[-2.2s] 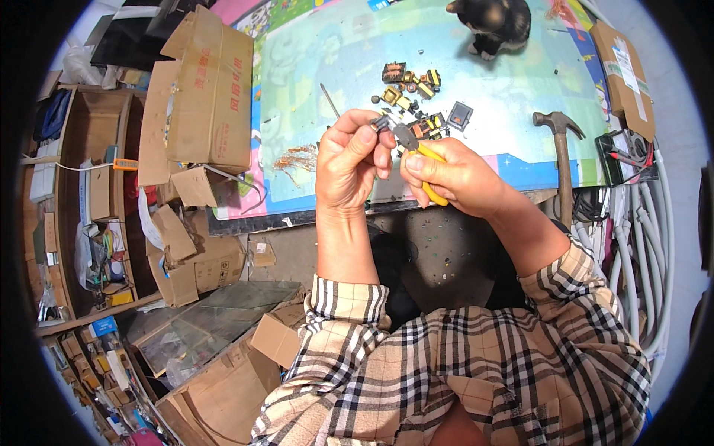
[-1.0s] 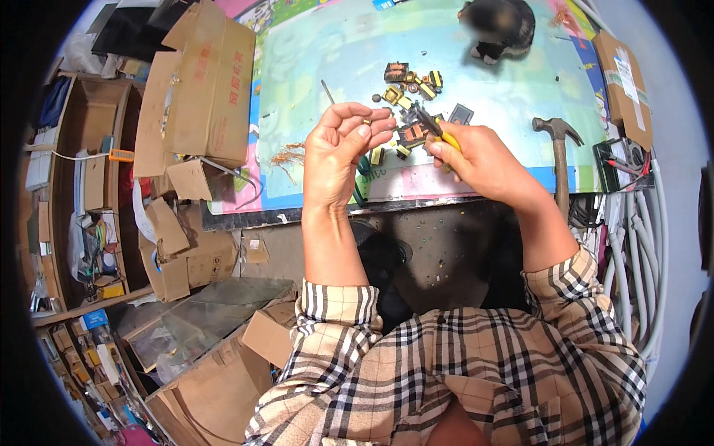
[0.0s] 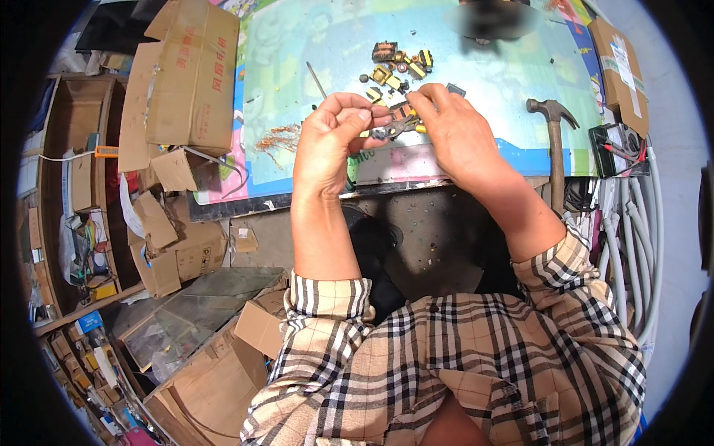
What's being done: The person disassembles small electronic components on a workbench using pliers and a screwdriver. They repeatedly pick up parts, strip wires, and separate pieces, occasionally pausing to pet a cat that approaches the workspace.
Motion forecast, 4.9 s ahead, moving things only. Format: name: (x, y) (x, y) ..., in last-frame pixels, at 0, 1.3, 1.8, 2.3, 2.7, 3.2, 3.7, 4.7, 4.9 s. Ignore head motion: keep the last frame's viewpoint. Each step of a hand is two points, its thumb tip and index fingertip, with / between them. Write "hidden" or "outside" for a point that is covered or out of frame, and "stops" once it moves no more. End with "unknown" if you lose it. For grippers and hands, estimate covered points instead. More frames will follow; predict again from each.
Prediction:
yellow-handled cutting pliers: (415, 126) (417, 114) (415, 121) (411, 122) (429, 110) (420, 115) stops
small copper coil component: (369, 111) (384, 103) (388, 106) (385, 103) stops
left hand: (369, 108)/(370, 104) (380, 102)/(382, 98) (388, 106)/(384, 102) (384, 105)/(384, 103) (381, 104)/(383, 95) (391, 104)/(383, 94) (383, 100)/(382, 97) (378, 99)/(388, 104) (374, 99)/(387, 104)
right hand: (433, 123)/(422, 99) (418, 127)/(429, 109) (422, 133)/(433, 121) (418, 130)/(429, 129) (423, 115)/(436, 113) (418, 123)/(432, 117) (416, 124)/(430, 120) (425, 121)/(433, 108) (432, 119)/(434, 109)

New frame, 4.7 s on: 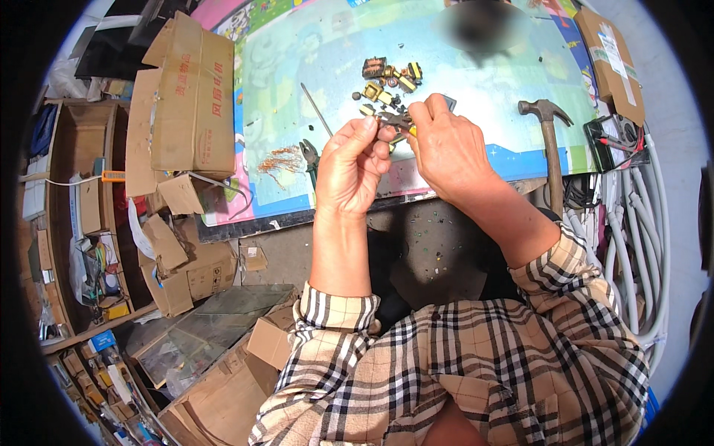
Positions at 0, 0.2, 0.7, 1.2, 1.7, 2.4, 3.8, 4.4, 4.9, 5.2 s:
yellow-handled cutting pliers: (411, 127) (410, 127) (406, 131) (419, 115) (422, 119) (423, 122) (429, 113) (413, 143) (411, 148) (412, 150)
small copper coil component: (376, 118) (374, 117) (375, 119) (384, 125) (387, 126) (391, 128) (391, 130) (374, 117) (379, 125) (381, 129)
left hand: (366, 119)/(376, 122) (363, 118)/(375, 123) (367, 122)/(376, 126) (377, 125)/(384, 125) (381, 126)/(390, 131) (385, 128)/(389, 132) (378, 122)/(398, 123) (364, 121)/(374, 114) (374, 124)/(376, 116) (380, 131)/(376, 122)
right hand: (415, 135)/(422, 122) (421, 133)/(422, 122) (408, 136)/(421, 132) (401, 126)/(407, 119) (399, 130)/(398, 118) (403, 132)/(401, 116) (400, 128)/(392, 120) (400, 152)/(402, 160) (407, 158)/(416, 158) (412, 157)/(421, 155)

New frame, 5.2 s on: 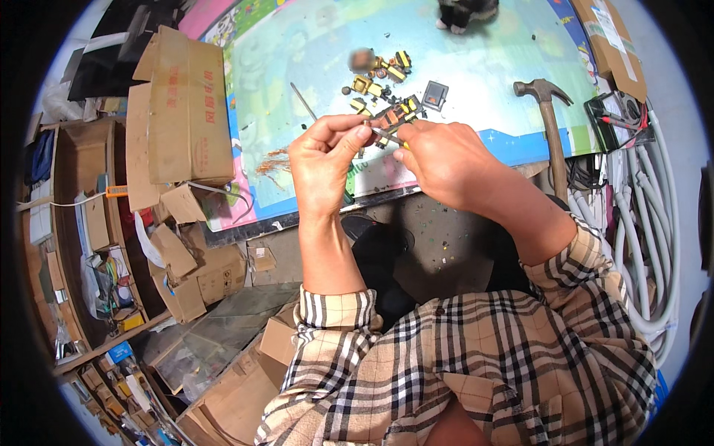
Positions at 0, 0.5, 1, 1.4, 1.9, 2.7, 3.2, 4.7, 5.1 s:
yellow-handled cutting pliers: (402, 143) (395, 144) (402, 128) (415, 107) (419, 104) (421, 102) (401, 135) (403, 148) (399, 148)
small copper coil component: (367, 125) (356, 117) (355, 117) (376, 122) (385, 123) (380, 123) (362, 114) (367, 128) (359, 123)
left hand: (366, 126)/(363, 118) (348, 121)/(354, 113) (344, 123)/(352, 114) (374, 129)/(368, 115) (386, 132)/(379, 119) (370, 125)/(375, 115) (349, 118)/(364, 114) (360, 129)/(366, 124) (346, 122)/(360, 120)
right hand: (402, 151)/(412, 147) (388, 158)/(403, 149) (392, 140)/(407, 137) (389, 123)/(391, 130) (395, 123)/(395, 131) (396, 118)/(400, 128) (385, 142)/(402, 161) (395, 158)/(415, 161) (394, 160)/(413, 158)

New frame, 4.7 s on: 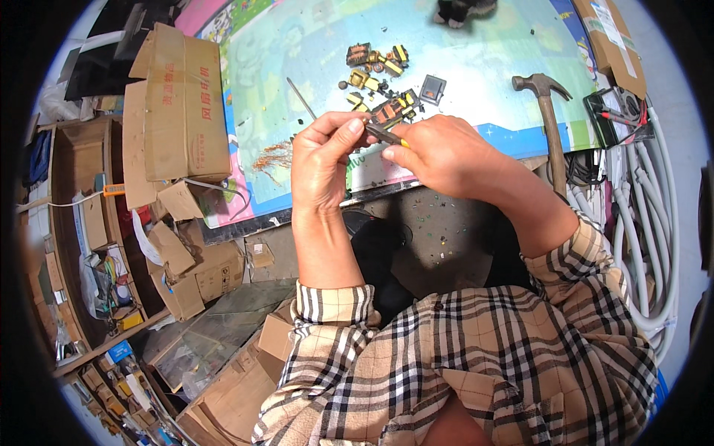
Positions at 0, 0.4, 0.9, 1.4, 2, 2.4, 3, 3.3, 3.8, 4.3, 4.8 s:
yellow-handled cutting pliers: (400, 142) (397, 141) (470, 85) hidden hidden hidden hidden hidden hidden hidden hidden
small copper coil component: (364, 122) (356, 116) (357, 106) (379, 110) (382, 116) (383, 110) (379, 117) (377, 115) (371, 117) (353, 114) (365, 102)
left hand: (357, 123)/(363, 117) (343, 116)/(357, 113) (342, 102)/(362, 108) (365, 104)/(382, 115) (374, 114)/(387, 124) (371, 113)/(383, 117) (373, 117)/(379, 124) (371, 117)/(376, 123) (370, 119)/(372, 126) (351, 112)/(355, 114) (356, 97)/(386, 118)
right hand: (393, 151)/(413, 155) (391, 154)/(411, 152) (473, 90)/(475, 88) (390, 119)/(381, 100) (392, 117)/(386, 105) (390, 110)/(383, 102) (388, 118)/(384, 109) (386, 113)/(375, 109) (396, 101)/(385, 99) (386, 134)/(376, 137) (393, 103)/(385, 104)

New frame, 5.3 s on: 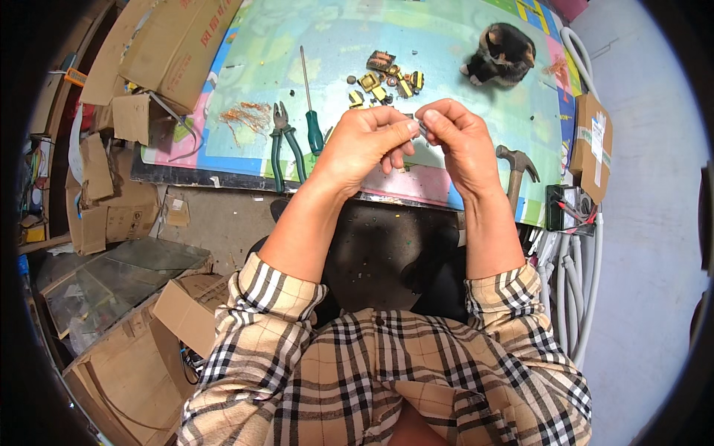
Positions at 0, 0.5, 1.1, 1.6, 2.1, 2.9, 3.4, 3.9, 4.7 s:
small copper coil component: (415, 125) (391, 106) (368, 99) (336, 83) (286, 58) (324, 79) (371, 96) (352, 98) (355, 92)
left hand: (417, 123)/(413, 136) (388, 104)/(398, 115) (376, 96)/(392, 90) (341, 81)/(370, 80) (291, 54)/(326, 52) (343, 70)/(371, 71) (392, 88)/(408, 93) (385, 80)/(401, 80) (351, 92)/(363, 94)
right hand: (426, 115)/(419, 115) (437, 115)/(430, 116) (393, 137)/(386, 135) (384, 159)/(384, 159) (413, 208)/(408, 210) (450, 117)/(456, 113) (393, 119)/(383, 131) (382, 142)/(381, 156) (377, 149)/(370, 159)

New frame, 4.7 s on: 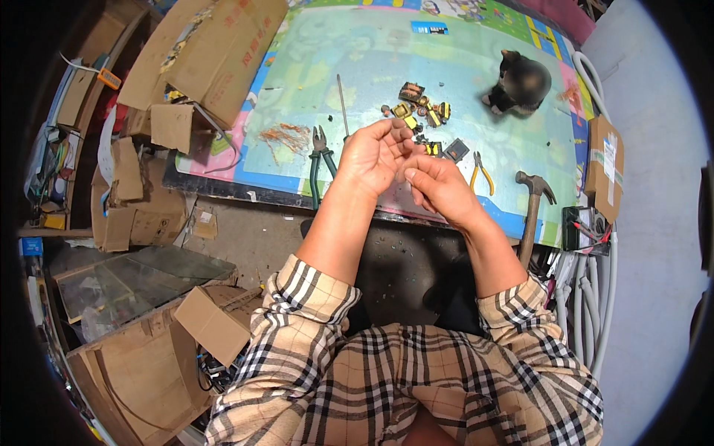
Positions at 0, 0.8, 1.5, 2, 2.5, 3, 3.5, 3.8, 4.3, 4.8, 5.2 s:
small copper coil component: (392, 122) (376, 99) (362, 92) (366, 95) (405, 108) (377, 102) (378, 119) (373, 108) (361, 93) (363, 86) (394, 98)
left hand: (388, 121)/(399, 123) (377, 102)/(391, 106) (356, 90)/(377, 105) (361, 90)/(383, 109) (396, 106)/(415, 124) (370, 99)/(387, 118) (377, 120)/(386, 125) (377, 113)/(387, 117) (361, 97)/(373, 106) (362, 90)/(371, 98) (391, 101)/(400, 111)
right hand: (411, 173)/(404, 182) (402, 191)/(400, 198) (395, 218)/(395, 223) (402, 228)/(402, 230) (402, 171)/(398, 163) (397, 194)/(402, 209) (394, 191)/(398, 207) (393, 204)/(396, 210) (382, 258)/(388, 258) (379, 314)/(379, 311) (425, 173)/(411, 151)

